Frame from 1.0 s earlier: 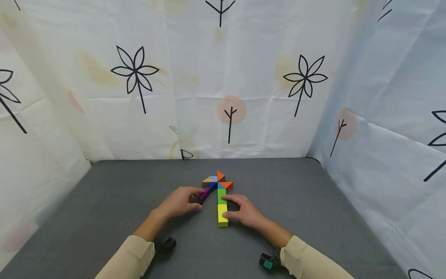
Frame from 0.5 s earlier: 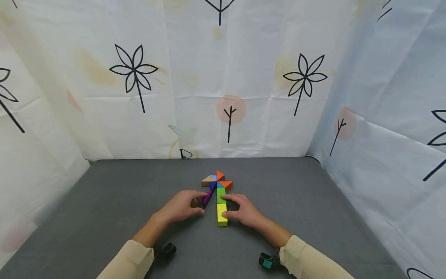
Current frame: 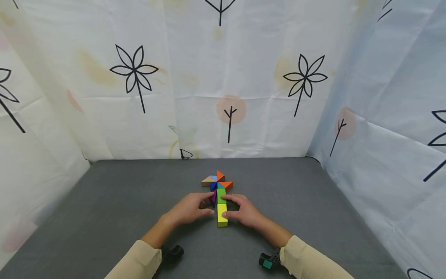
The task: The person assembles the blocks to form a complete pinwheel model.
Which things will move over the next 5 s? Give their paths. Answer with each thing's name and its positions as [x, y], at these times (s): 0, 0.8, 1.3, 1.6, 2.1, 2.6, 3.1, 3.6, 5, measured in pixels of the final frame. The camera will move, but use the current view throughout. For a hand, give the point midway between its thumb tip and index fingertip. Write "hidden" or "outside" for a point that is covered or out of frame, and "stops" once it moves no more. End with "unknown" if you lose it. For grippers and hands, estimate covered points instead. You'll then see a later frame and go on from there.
right hand: [220, 206] [221, 207] [221, 206] [220, 206] [220, 207] [223, 198] [227, 188] [227, 189] [219, 216]

